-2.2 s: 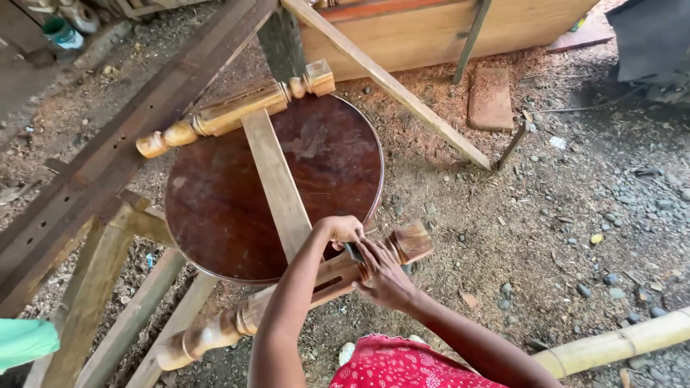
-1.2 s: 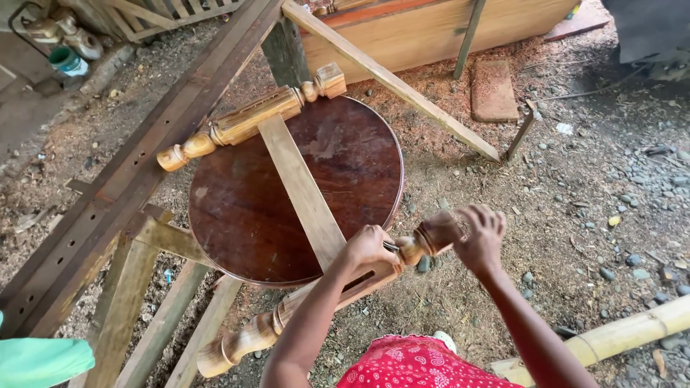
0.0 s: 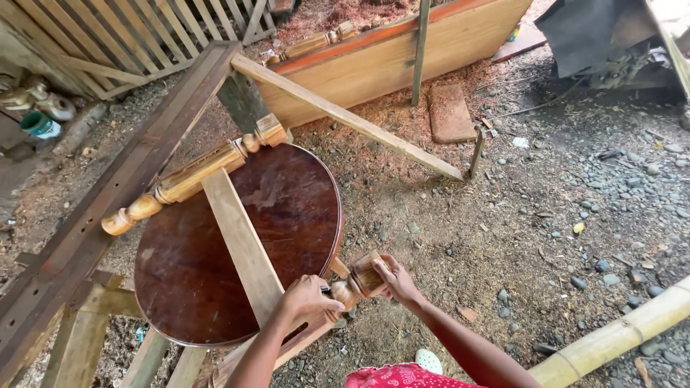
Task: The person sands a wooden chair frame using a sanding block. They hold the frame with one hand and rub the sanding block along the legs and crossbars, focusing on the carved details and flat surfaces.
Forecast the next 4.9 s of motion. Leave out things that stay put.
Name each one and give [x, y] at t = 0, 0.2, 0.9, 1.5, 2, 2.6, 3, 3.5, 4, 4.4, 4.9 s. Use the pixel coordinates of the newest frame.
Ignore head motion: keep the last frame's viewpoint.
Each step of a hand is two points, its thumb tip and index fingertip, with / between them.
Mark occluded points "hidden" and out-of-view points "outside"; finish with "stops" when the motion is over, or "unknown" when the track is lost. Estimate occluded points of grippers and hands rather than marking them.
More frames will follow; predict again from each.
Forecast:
wooden chair frame with two turned legs and a crossbar: [244, 246] [244, 245] [241, 247] [244, 255] [243, 252] [235, 253] [233, 246] [236, 249] [230, 254] [223, 255] [216, 230]
blue-gray sanding block: [326, 291] [325, 291] [330, 300] [334, 308] [340, 310] [232, 319] [233, 355] [200, 387] outside [268, 313] [249, 293]
left hand: [340, 311]/[331, 291] [336, 313]/[327, 290] [340, 315]/[337, 319] [346, 327]/[330, 318] [343, 326]/[332, 321] [237, 323]/[231, 305] [234, 363]/[223, 344] outside/[195, 371] outside [268, 326]/[269, 298] [265, 296]/[258, 285]
right hand: [377, 262]/[376, 256] [378, 264]/[378, 257] [387, 280]/[386, 271] [391, 282]/[387, 276] [392, 278]/[387, 275] [275, 342]/[261, 321] [235, 295]/[223, 271] [218, 268]/[227, 233] [273, 341]/[275, 306] [346, 293]/[353, 266] [346, 281]/[338, 267]

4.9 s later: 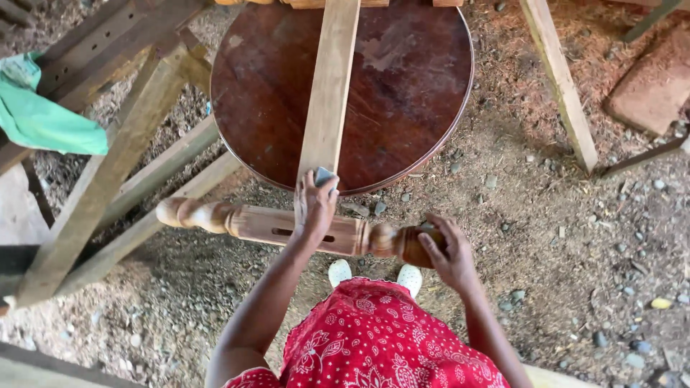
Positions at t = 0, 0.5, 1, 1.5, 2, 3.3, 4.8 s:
wooden chair frame with two turned legs and a crossbar: [329, 97] [328, 80] [330, 83] [337, 103] [350, 134] [330, 115] [322, 117]
blue-gray sanding block: [325, 178] [328, 108] [325, 163] [352, 38] [374, 31] [351, 129] [151, 231]
left hand: [337, 191]/[336, 176] [334, 121]/[318, 96] [335, 170]/[317, 158] [359, 50]/[346, 32] [381, 44]/[368, 32] [360, 140]/[345, 128] [152, 230]/[154, 228]
right hand: [424, 239]/[425, 219] [423, 224]/[426, 205] [424, 223]/[426, 205] [435, 238]/[439, 219] [454, 269]/[454, 254] [443, 235]/[446, 230] [301, 177]/[303, 146]

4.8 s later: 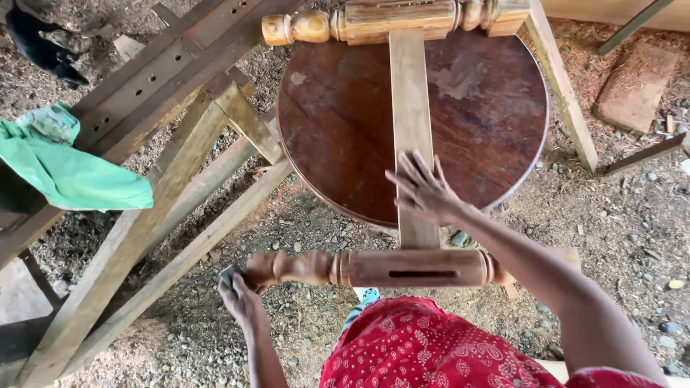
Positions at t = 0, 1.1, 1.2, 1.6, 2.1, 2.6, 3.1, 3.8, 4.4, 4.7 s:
wooden chair frame with two turned legs and a crossbar: [412, 138] [430, 132] [440, 127] [466, 111] [476, 111] [477, 110] [460, 111] [468, 116] [472, 109] [470, 104]
blue-gray sanding block: [229, 277] [313, 293] [342, 295] [401, 293] [466, 293] [296, 133] [280, 155] [302, 105] [333, 109] [334, 104]
left hand: [233, 276]/[227, 272] [322, 293]/[318, 277] [350, 297]/[347, 280] [415, 294]/[407, 279] [478, 301]/[466, 280] [304, 130]/[285, 111] [292, 155]/[277, 143] [307, 98]/[297, 87] [338, 111]/[323, 80] [363, 51]/[351, 22]
right hand: [394, 201]/[388, 169] [534, 238]/[526, 194] [552, 221]/[554, 176] [553, 212]/[516, 199] [551, 209]/[541, 201] [585, 211]/[574, 214] [558, 243]/[587, 240] [459, 102]/[483, 77] [442, 85]/[459, 75] [441, 82]/[453, 71]

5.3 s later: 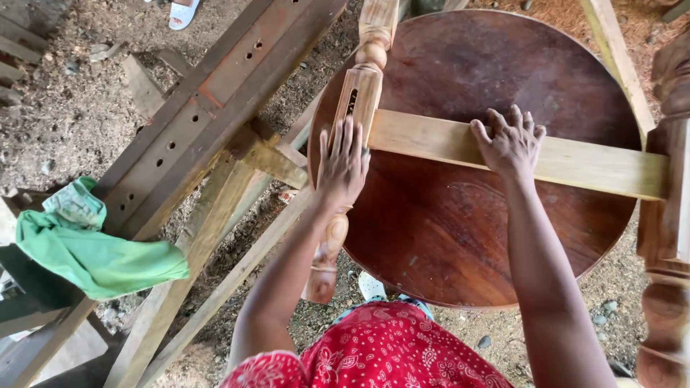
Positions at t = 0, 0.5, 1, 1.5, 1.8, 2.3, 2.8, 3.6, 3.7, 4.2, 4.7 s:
wooden chair frame with two turned legs and a crossbar: [509, 153] [512, 151] [514, 155] [513, 152] [517, 155] [506, 153] [519, 156] [496, 146] [499, 147] [510, 150] [509, 153]
blue-gray sanding block: [362, 154] [364, 150] [365, 146] [352, 156] [343, 161] [330, 170] hidden hidden hidden hidden hidden
left hand: [367, 154]/[355, 122] [387, 82]/[385, 56] [369, 146]/[363, 115] [364, 97]/[354, 69] [371, 56]/[358, 34] [333, 169]/[321, 141] [370, 52]/[355, 34] [360, 170]/[352, 137] [382, 160]/[370, 125] [399, 74]/[391, 44] [368, 173]/[362, 140]

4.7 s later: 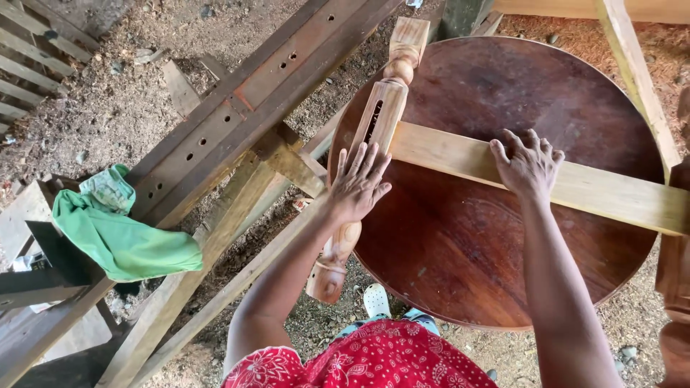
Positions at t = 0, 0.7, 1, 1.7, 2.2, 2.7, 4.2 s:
blue-gray sanding block: hidden [406, 96] [387, 121] hidden hidden hidden hidden
left hand: [389, 183]/[386, 151] [422, 92]/[411, 73] [395, 144]/[391, 114] [418, 125]/[419, 126] [404, 111]/[410, 115] [412, 121]/[412, 123] [440, 141]/[443, 128]
right hand: [493, 141]/[507, 129] [408, 134]/[413, 116] [433, 146]/[442, 118] [513, 145]/[526, 146] stops

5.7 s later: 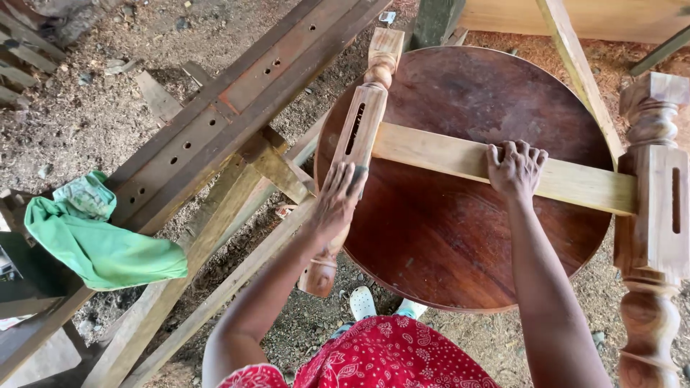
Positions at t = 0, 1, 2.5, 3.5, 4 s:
wooden chair frame with two turned legs and a crossbar: [501, 166] [503, 162] [506, 161] [496, 149] [503, 154]
blue-gray sanding block: [357, 172] hidden hidden hidden [302, 214]
left hand: [355, 192]/[364, 170] [376, 140]/[364, 113] [379, 118]/[378, 96] [332, 241]/[322, 220] [309, 217]/[306, 198]
right hand: [489, 144]/[501, 147] [492, 145]/[508, 143] [494, 139]/[512, 138] [482, 130]/[502, 127] [490, 134]/[504, 126]

